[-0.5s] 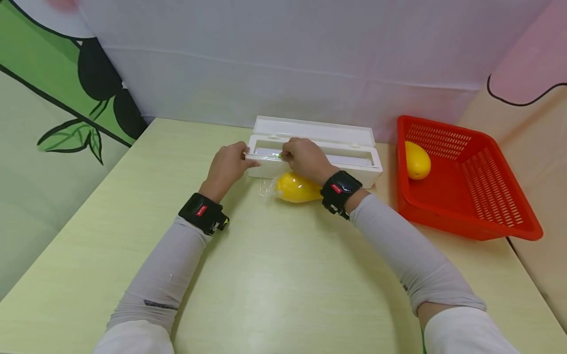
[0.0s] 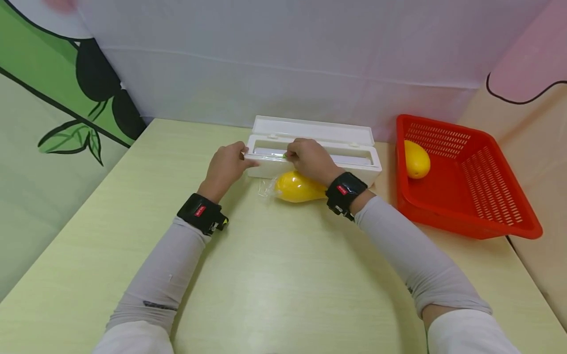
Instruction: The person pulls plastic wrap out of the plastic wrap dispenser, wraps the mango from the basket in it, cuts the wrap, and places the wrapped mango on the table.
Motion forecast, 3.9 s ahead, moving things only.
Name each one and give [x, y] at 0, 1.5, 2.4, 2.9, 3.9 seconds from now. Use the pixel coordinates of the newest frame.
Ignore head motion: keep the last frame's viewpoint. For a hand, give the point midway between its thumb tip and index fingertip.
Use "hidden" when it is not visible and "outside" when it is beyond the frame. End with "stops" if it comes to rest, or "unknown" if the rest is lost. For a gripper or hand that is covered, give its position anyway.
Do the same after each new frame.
small green slide cutter: [285, 155] [302, 158] [311, 158] [315, 158] [330, 160]
right hand: [280, 159] [296, 160] [305, 162] [308, 163] [324, 164]

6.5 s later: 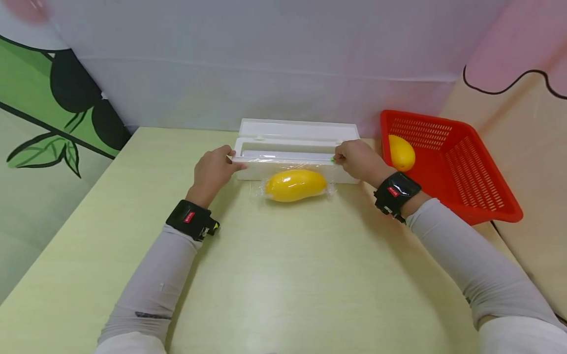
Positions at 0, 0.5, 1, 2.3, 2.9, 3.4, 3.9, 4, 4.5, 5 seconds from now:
small green slide cutter: [334, 159] [334, 159] [338, 159] [352, 160] [355, 161] [356, 162] [363, 162] stops
right hand: [327, 162] [327, 162] [332, 162] [345, 163] [348, 165] [351, 166] [355, 165] [358, 166] [357, 166] [334, 161]

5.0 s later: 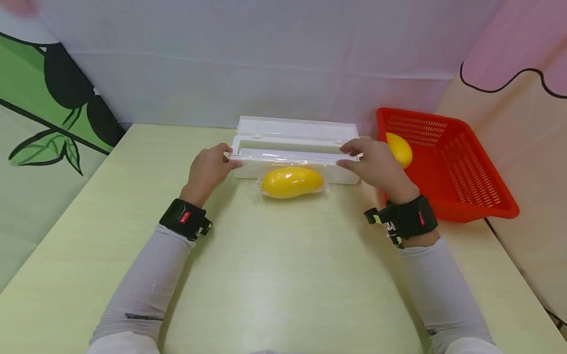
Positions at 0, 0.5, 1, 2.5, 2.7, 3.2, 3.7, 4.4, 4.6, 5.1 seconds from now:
yellow mango in clear plastic wrap: [292, 182] [292, 187] [295, 185] [303, 144] [297, 151] [291, 158] [289, 160] [272, 137] stops
left hand: [228, 159] [240, 156] [254, 164] [245, 129] [256, 131] [268, 140] [274, 145] [250, 131] stops
right hand: [330, 159] [292, 184] [295, 184] [305, 153] [297, 160] [289, 173] [286, 179] [369, 123] [346, 130] [352, 134]

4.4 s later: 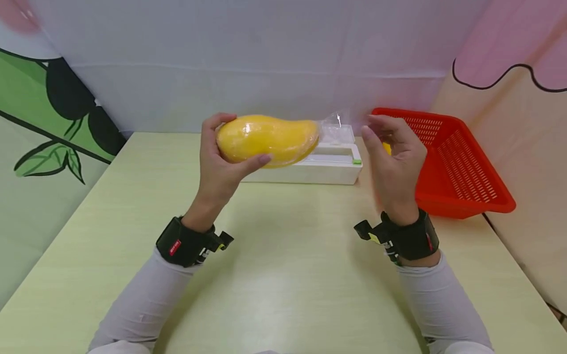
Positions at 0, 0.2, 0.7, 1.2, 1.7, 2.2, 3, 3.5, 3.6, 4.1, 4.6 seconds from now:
yellow mango in clear plastic wrap: [268, 141] [267, 140] [268, 139] [261, 133] [260, 130] [270, 139] [275, 141] [274, 141] [272, 138] [274, 140] [281, 146]
left hand: [246, 135] [245, 135] [243, 132] [227, 123] [226, 124] [240, 136] [240, 134] [240, 135] [239, 134] [245, 139] [253, 144]
right hand: [357, 123] [337, 130] [342, 135] [335, 138] [336, 132] [333, 137] [318, 153] [323, 144] [334, 137] [325, 134] [318, 138]

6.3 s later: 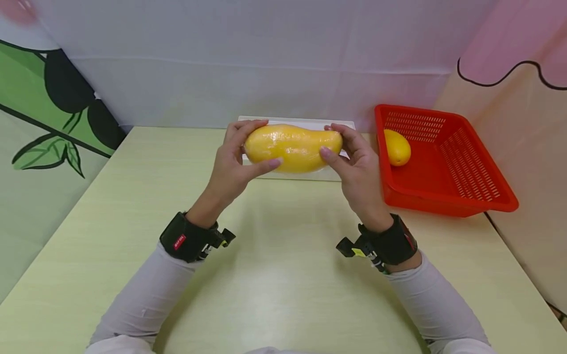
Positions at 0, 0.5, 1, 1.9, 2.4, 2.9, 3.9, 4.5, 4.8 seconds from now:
yellow mango in clear plastic wrap: [292, 148] [289, 150] [258, 139] [195, 151] [190, 169] [185, 178] [183, 188] [178, 188] [178, 188]
left hand: [266, 144] [261, 144] [224, 125] [173, 120] [179, 138] [178, 146] [191, 168] stops
right hand: [318, 138] [315, 140] [314, 142] [311, 147] [316, 156] [320, 157] [318, 159] [320, 160] [324, 159]

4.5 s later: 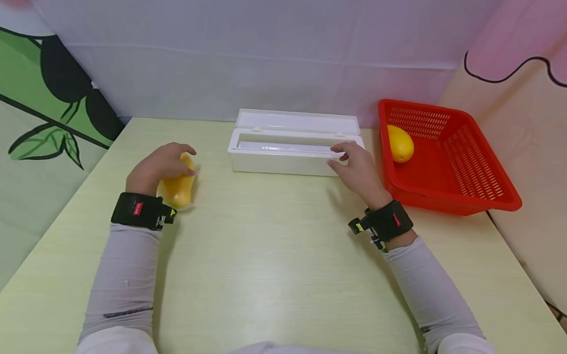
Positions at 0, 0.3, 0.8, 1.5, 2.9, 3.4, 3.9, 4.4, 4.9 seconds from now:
left hand: [189, 163] [192, 162] [206, 139] [250, 141] [250, 147] [243, 145] [240, 142] stops
right hand: [321, 156] [326, 155] [334, 147] [325, 145] [336, 150] [336, 149] [338, 151] [338, 147] [338, 145]

